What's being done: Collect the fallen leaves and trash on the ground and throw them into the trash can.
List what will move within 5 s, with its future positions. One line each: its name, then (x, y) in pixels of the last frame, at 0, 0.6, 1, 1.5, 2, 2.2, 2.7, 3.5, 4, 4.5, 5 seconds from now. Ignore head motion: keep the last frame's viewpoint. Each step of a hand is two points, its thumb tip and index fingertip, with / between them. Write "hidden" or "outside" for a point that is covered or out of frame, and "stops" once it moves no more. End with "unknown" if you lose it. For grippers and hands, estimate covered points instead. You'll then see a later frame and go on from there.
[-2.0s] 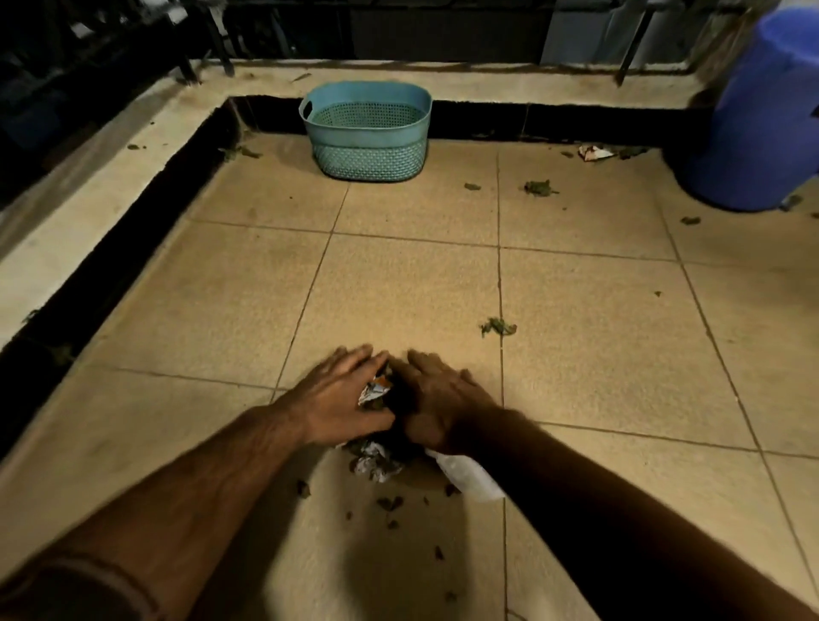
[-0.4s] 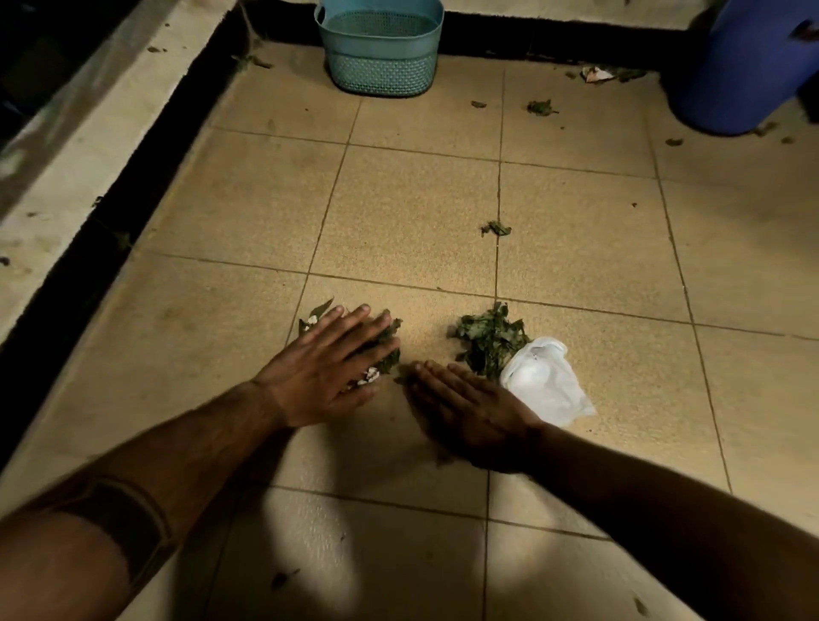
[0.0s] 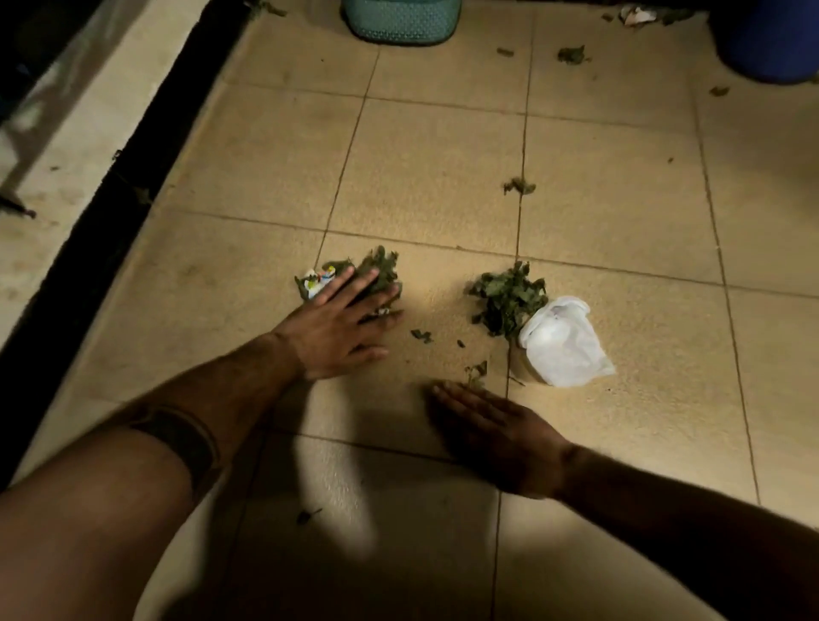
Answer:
bunch of green leaves and printed wrappers: (353, 282) (358, 296) (403, 287) (410, 287) (426, 284) (431, 281) (437, 267) (427, 284) (430, 224) (391, 254) (409, 282)
bunch of green leaves and white plastic: (540, 325) (540, 325) (511, 304) (494, 303) (489, 295) (480, 298) (490, 275) (477, 290) (503, 243) (502, 248) (470, 269)
left hand: (384, 347)/(397, 308) (347, 309)/(313, 242) (426, 333)/(359, 265) (420, 352)/(396, 239) (439, 312)/(431, 283) (435, 298)/(422, 281) (441, 270)/(420, 260) (412, 289)/(421, 263) (418, 222)/(414, 206) (385, 265)/(377, 244) (408, 326)/(404, 260)
right hand: (469, 483)/(429, 450) (417, 412)/(403, 362) (504, 355)/(546, 314) (472, 349)/(481, 253) (467, 312)/(474, 285) (471, 314)/(472, 279) (479, 267)/(500, 263) (479, 301)/(482, 271) (522, 243)/(515, 237) (520, 248)/(515, 239) (481, 296)/(468, 230)

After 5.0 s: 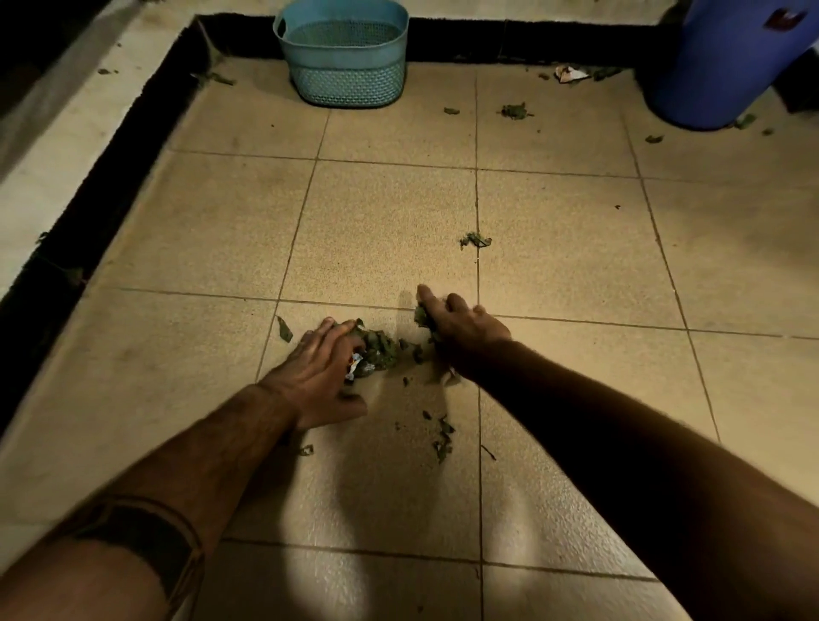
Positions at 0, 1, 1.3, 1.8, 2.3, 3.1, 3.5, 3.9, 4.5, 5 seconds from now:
bunch of green leaves and printed wrappers: (369, 353) (359, 408) (365, 425) (369, 418) (374, 417) (349, 362) (393, 280) (479, 79) hidden hidden
bunch of green leaves and white plastic: (433, 333) (412, 395) (414, 400) (419, 425) (414, 425) (490, 363) (508, 284) (653, 154) hidden hidden
left hand: (369, 402)/(362, 329) (352, 382)/(325, 343) (387, 433)/(371, 340) (375, 481)/(384, 358) (371, 435)/(380, 398) (331, 361)/(339, 348) (374, 273)/(386, 252) (453, 23)/(464, 10) unknown
right hand: (446, 361)/(427, 292) (425, 424)/(396, 375) (424, 414)/(412, 365) (398, 446)/(390, 375) (421, 444)/(415, 409) (502, 341)/(493, 339) (526, 263)/(517, 252) (711, 56)/(680, 49) unknown

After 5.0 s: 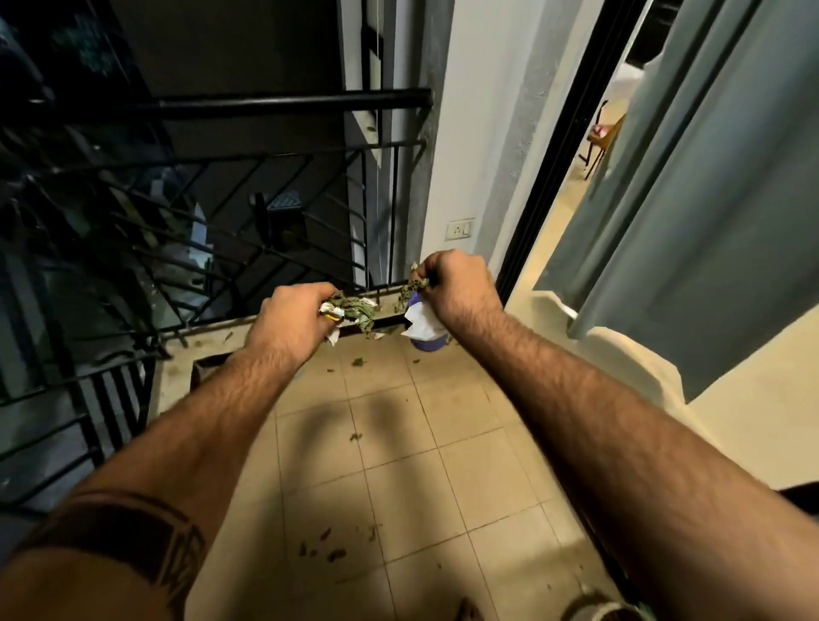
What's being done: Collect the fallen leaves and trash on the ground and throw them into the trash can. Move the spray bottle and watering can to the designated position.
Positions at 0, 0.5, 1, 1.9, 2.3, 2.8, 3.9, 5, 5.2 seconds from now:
bunch of green leaves and printed wrappers: (348, 312) (376, 272) (509, 209) (508, 155) (501, 157) (483, 203) (427, 327) hidden hidden
bunch of green leaves and white plastic: (420, 307) (437, 282) (569, 202) (554, 147) (538, 143) (510, 195) (438, 314) stops
left hand: (333, 320)/(341, 301) (359, 268)/(370, 254) (488, 211)/(494, 199) (492, 160)/(496, 151) (493, 162)/(493, 155) (477, 208)/(479, 205) (431, 317)/(420, 299) (445, 141)/(397, 135) (454, 111)/(395, 106)
right hand: (433, 287)/(414, 280) (452, 263)/(437, 253) (558, 195)/(544, 187) (549, 149)/(539, 141) (531, 143)/(522, 137) (508, 194)/(501, 191) (441, 308)/(437, 296) (448, 123)/(440, 117) (452, 102)/(432, 98)

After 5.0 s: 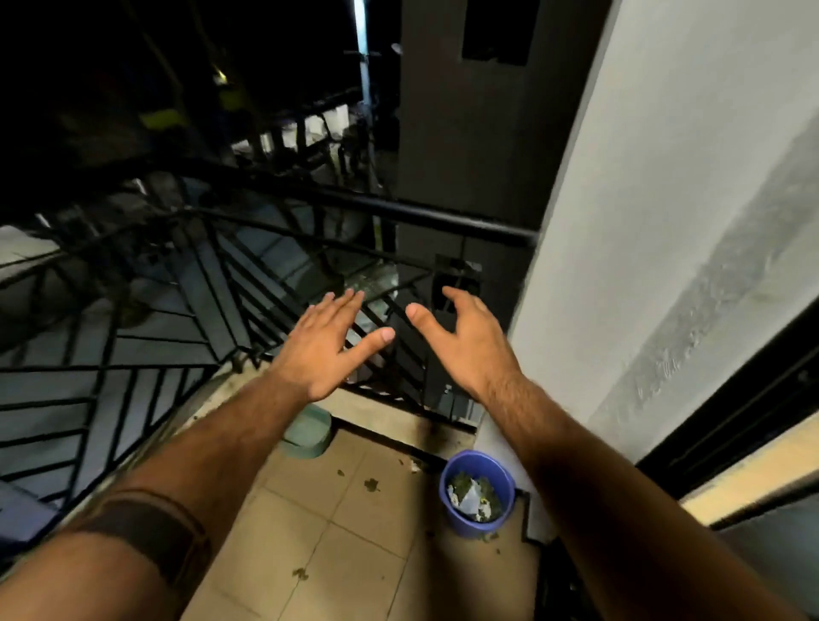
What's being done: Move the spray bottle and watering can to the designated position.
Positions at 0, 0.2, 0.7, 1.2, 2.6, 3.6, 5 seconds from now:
left hand: (387, 331)/(360, 287) (309, 311)/(274, 262) outside unknown
right hand: (413, 305)/(445, 284) (328, 292)/(371, 263) outside unknown

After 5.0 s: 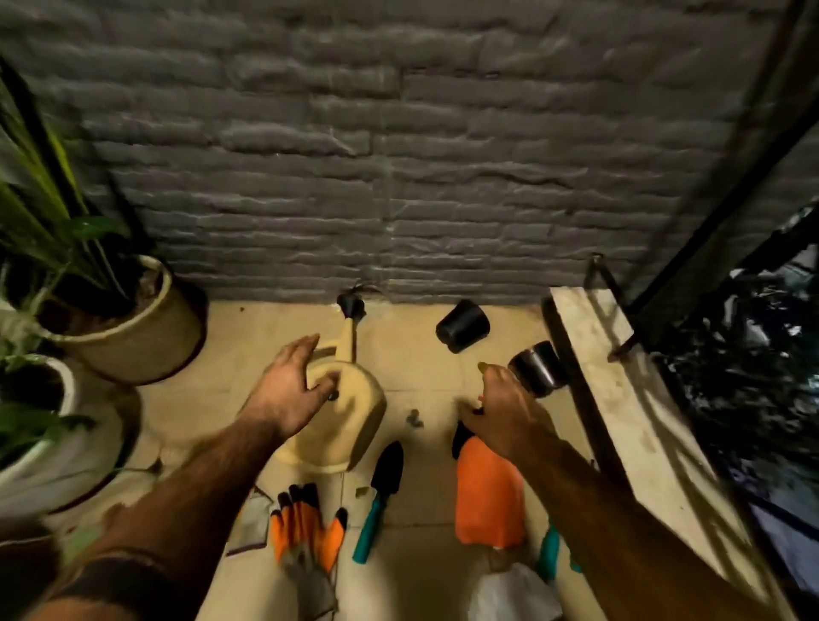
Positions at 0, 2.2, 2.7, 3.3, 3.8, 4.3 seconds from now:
yellow watering can: (333, 412) (384, 391) hidden hidden hidden hidden
left hand: (337, 374)/(314, 335) (358, 351)/(353, 365) unknown

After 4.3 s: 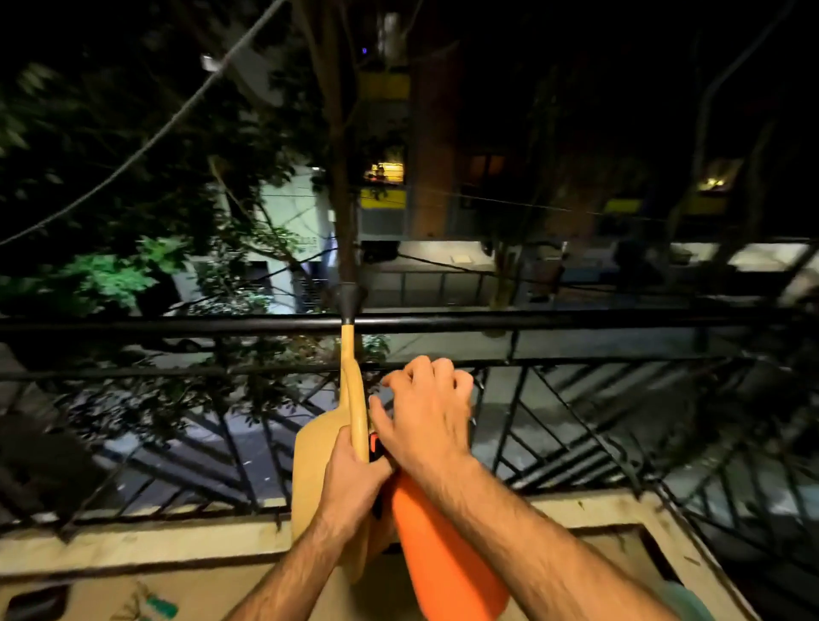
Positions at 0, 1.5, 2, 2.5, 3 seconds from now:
yellow watering can: (330, 471) (615, 583) (529, 493) (556, 497) (608, 500)
orange pump spray bottle: (442, 538) outside outside (675, 598) (735, 590)
left hand: (410, 458)/(386, 439) outside/(663, 560) (616, 521)/(577, 490) (641, 513)/(595, 479) (680, 501)/(628, 470)
right hand: (377, 400)/(397, 396) (688, 509)/(710, 533) (634, 472)/(668, 491) (646, 467)/(665, 478) (690, 461)/(709, 472)

